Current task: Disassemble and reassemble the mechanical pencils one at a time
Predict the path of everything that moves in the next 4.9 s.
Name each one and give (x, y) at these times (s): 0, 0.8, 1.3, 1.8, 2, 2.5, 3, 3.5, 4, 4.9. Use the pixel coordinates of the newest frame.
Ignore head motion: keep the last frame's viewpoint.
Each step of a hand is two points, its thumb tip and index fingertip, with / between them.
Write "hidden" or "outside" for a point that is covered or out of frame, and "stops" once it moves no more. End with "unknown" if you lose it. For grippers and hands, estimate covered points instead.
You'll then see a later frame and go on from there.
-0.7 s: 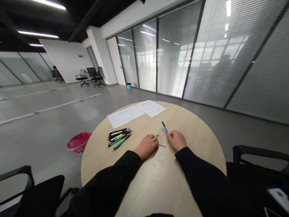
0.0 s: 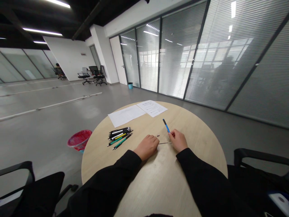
blue mechanical pencil: (168, 128) (162, 132) (161, 133) (161, 134) (159, 136) stops
thin dark pencil refill tube: (163, 143) (143, 131) (145, 132) (146, 134) (148, 135) (148, 135) (148, 137) hidden hidden hidden
left hand: (157, 145)/(157, 147) (139, 134)/(140, 134) (140, 134)/(141, 135) (141, 135)/(142, 136) (144, 136)/(145, 137) (145, 137)/(145, 134) (146, 137)/(147, 138) (146, 137)/(147, 139) (146, 136)/(146, 139) (148, 137)/(147, 136)
right hand: (169, 133)/(171, 137) (168, 135)/(165, 134) (168, 135)/(165, 134) (167, 135)/(164, 135) (165, 137)/(163, 136) stops

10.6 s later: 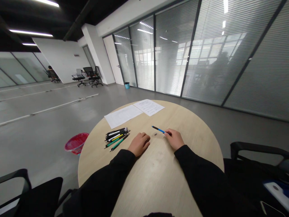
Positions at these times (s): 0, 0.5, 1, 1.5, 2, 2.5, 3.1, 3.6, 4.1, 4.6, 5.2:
blue mechanical pencil: (161, 131) (162, 129) (161, 130) (157, 134) stops
metal pencil tip cone: (155, 134) (155, 134) (150, 133) (145, 132) (146, 133) (146, 134) stops
left hand: (149, 143)/(150, 141) (156, 136)/(155, 135) (148, 134)/(148, 134) (146, 132)/(145, 132) (147, 132)/(146, 134) (147, 131)/(145, 138) (147, 131)/(143, 139) (148, 136)/(146, 135) (147, 132)/(143, 140) (148, 136)/(145, 135) (148, 135)/(145, 137)
right hand: (165, 133)/(164, 135) (167, 132)/(165, 133) (165, 133)/(164, 135) (162, 136)/(161, 138) stops

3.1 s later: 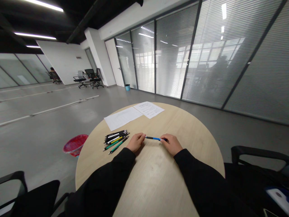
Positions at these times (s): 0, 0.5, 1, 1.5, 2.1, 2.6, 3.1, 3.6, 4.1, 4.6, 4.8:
blue mechanical pencil: (156, 139) (156, 138) (156, 138) (156, 139) (156, 139) (156, 139) (156, 139) (156, 139) (155, 139) (151, 139) (149, 139)
metal pencil tip cone: (145, 137) (146, 138) (146, 138) (146, 138) (146, 138) (146, 139) (146, 138) (146, 139) (145, 137) (142, 131) (142, 129)
left hand: (147, 134)/(143, 142) (148, 139)/(146, 138) (147, 135)/(143, 143) (148, 138)/(145, 138) (148, 138)/(145, 140) (147, 135)/(143, 144) (148, 139)/(146, 140) (148, 136)/(143, 144) (147, 136)/(144, 141) (147, 133)/(147, 135) (146, 132)/(147, 133)
right hand: (161, 140)/(159, 141) (161, 140)/(160, 141) (161, 140)/(160, 141) (161, 140)/(160, 141) (161, 140)/(160, 141) (161, 140)/(159, 141) (161, 140)/(160, 141) (161, 140)/(159, 141) (160, 141)/(158, 143) (156, 143)/(151, 141) (153, 147)/(148, 137)

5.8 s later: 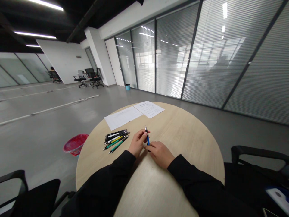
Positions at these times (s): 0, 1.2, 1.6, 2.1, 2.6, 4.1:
blue mechanical pencil: (148, 139) (148, 139) (147, 139) (150, 138) (156, 136) (173, 129)
metal pencil tip cone: (146, 128) (146, 128) (143, 129) (140, 131) (146, 133) (165, 125)
left hand: (148, 133)/(150, 134) (148, 133)/(150, 134) (147, 133)/(147, 133) (147, 134)/(145, 135) (146, 134)/(144, 135) (150, 144)/(151, 143)
right hand: (150, 151)/(146, 150) (151, 152)/(146, 152) (151, 151)/(147, 149) (158, 144)/(155, 141) (163, 139)/(163, 140) (179, 132)/(179, 133)

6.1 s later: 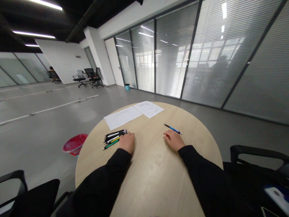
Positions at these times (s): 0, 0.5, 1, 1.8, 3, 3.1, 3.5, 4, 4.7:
green mechanical pencil: hidden hidden (154, 140) (152, 141) (150, 136) stops
left hand: (132, 137)/(133, 138) (153, 144)/(155, 144) (145, 137)/(145, 137) (143, 144)/(144, 144) (140, 138)/(140, 139) stops
right hand: (166, 136)/(164, 136) (154, 144)/(151, 135) (153, 142)/(152, 142) (156, 141)/(155, 142) (162, 136)/(159, 135) (162, 135)/(160, 135) stops

